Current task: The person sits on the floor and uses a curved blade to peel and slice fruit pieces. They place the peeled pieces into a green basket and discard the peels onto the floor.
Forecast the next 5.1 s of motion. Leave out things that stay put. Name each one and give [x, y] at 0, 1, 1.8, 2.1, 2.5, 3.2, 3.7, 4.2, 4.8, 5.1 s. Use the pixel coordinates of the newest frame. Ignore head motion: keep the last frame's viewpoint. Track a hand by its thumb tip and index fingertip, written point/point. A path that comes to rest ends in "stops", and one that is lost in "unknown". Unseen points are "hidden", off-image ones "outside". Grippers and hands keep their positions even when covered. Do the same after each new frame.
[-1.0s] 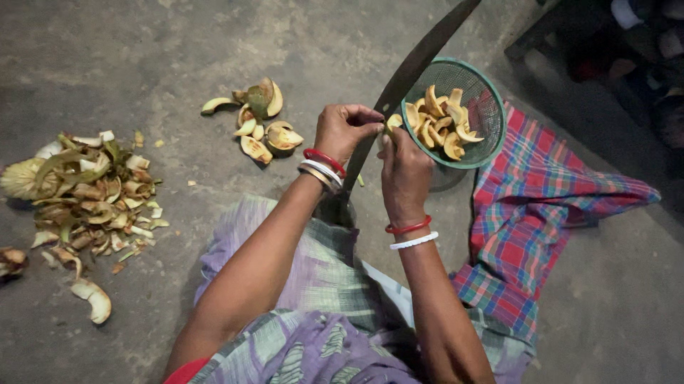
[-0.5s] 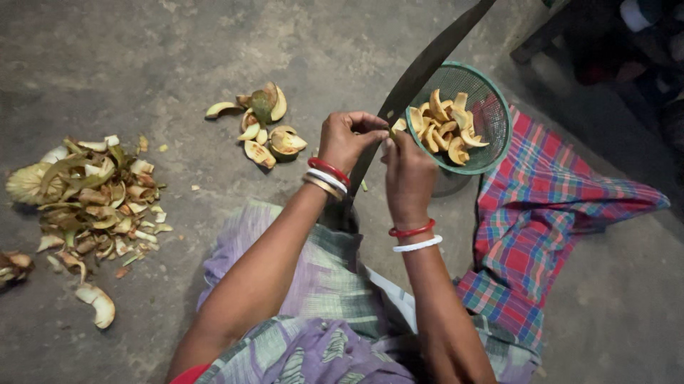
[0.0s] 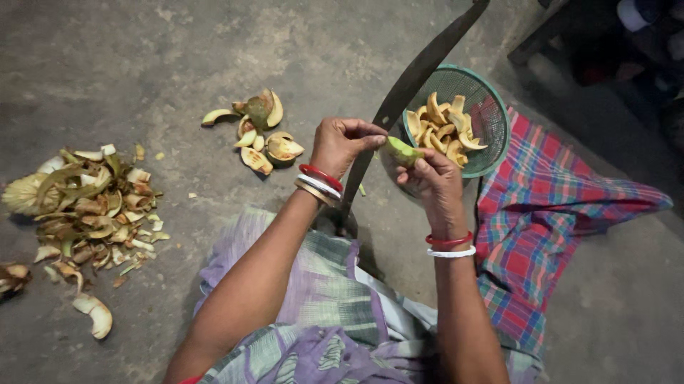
green-skinned fruit wedge: [402, 150] [394, 147] [386, 143] [386, 140] [391, 138] [393, 144] [391, 136] [390, 132] [394, 132] [397, 137]
left hand: [382, 139]/[383, 134] [380, 144]/[380, 133] [376, 145]/[377, 127] [375, 142]/[376, 126] [370, 141]/[371, 127] [378, 146]/[379, 134] [375, 137]/[376, 130] [375, 138]/[376, 129] [380, 144]/[377, 130] [382, 154]/[388, 138]
right hand: [419, 161]/[409, 151] [402, 160]/[396, 150] [388, 155]/[386, 144] [384, 156]/[385, 144] [402, 142]/[392, 138] [397, 165]/[397, 148] [387, 157]/[390, 142] [384, 149]/[389, 134] [394, 157]/[395, 145] [415, 160]/[406, 144]

